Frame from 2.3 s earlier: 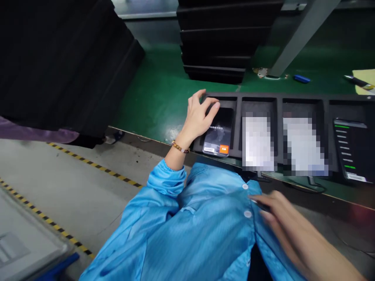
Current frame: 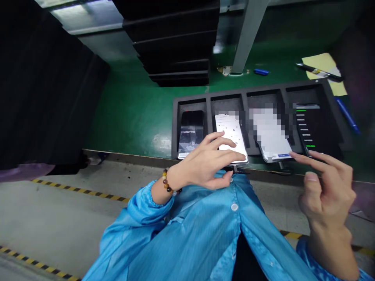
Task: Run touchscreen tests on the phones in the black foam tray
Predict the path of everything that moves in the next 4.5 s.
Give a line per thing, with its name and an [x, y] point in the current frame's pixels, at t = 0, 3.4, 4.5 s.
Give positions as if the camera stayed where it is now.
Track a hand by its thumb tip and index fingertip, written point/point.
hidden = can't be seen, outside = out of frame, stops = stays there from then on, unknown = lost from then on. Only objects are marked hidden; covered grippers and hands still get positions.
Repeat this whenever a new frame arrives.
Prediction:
right hand: [304, 175]/[294, 159] [272, 168]/[283, 166] [272, 167]/[282, 166]

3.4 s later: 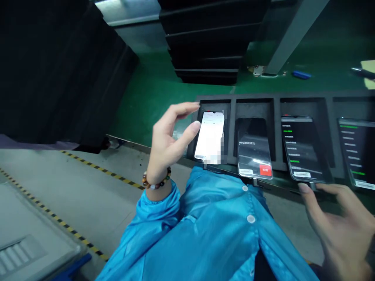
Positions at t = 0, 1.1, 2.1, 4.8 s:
black USB cable: [313, 187] [313, 188] [323, 202] hidden
right hand: [299, 189]/[315, 190] [300, 188]/[313, 189] [294, 191]/[301, 192] unknown

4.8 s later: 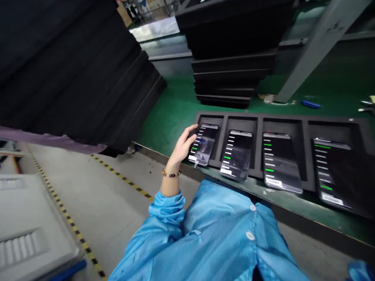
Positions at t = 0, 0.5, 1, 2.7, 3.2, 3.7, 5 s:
black USB cable: [195, 166] [201, 169] [214, 192] hidden hidden hidden hidden
smartphone: [203, 144] [203, 144] [203, 144] [205, 137] stops
smartphone: [237, 155] [237, 155] [237, 155] [235, 145] stops
smartphone: [281, 162] [281, 162] [281, 162] [274, 152] [272, 148] stops
smartphone: [339, 174] [339, 174] [339, 174] [339, 160] [325, 159] stops
left hand: [197, 134]/[198, 126] [198, 165]/[201, 170] [215, 176]/[212, 192] [186, 139]/[188, 145] [234, 158]/[235, 140] [197, 135]/[195, 143] [199, 138]/[206, 132]

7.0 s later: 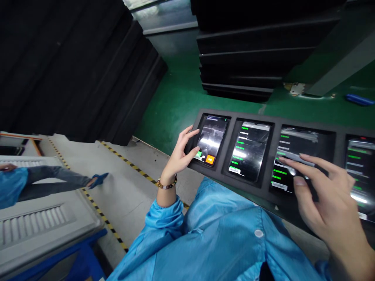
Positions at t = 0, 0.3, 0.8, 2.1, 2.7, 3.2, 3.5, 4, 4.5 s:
left hand: [199, 148]/[199, 131] [200, 147]/[199, 132] [200, 148]/[199, 132] [201, 137]/[197, 123] [207, 144]/[199, 124] [209, 150]/[201, 125] [210, 153]/[201, 125] [200, 153]/[194, 127] [199, 150]/[195, 128]

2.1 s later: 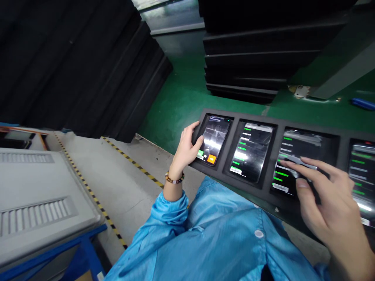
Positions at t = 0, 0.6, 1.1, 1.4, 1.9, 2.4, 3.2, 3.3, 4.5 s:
left hand: [204, 137]/[200, 123] [210, 144]/[202, 123] [211, 149]/[204, 125] [212, 153]/[204, 125] [202, 152]/[198, 126] [201, 149]/[198, 127] [199, 146]/[205, 137] [200, 146]/[207, 141] [203, 137]/[202, 126]
right hand: [297, 183]/[285, 164] [298, 183]/[286, 164] [297, 183]/[285, 164] [297, 183]/[285, 164] [296, 183]/[285, 165] [297, 184]/[286, 165] [297, 184]/[286, 165] [297, 184]/[286, 165] [284, 260]/[271, 222]

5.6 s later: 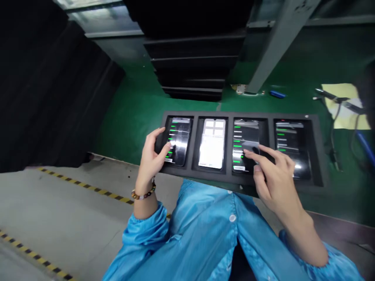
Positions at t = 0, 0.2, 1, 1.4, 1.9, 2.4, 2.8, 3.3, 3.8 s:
left hand: [170, 143]/[165, 129] [170, 143]/[165, 129] [172, 132]/[174, 121] [174, 128]/[175, 120] [173, 130]/[175, 120] [171, 131]/[174, 120] [170, 138]/[173, 129] [164, 159]/[170, 150] [162, 168]/[169, 163]
right hand: [261, 169]/[249, 156] [299, 176]/[283, 162] [299, 139]/[289, 126] [288, 135]/[280, 124] [262, 133]/[253, 123] [214, 130]/[203, 122] [214, 149]/[203, 140] [214, 174]/[200, 166] [220, 181]/[204, 171]

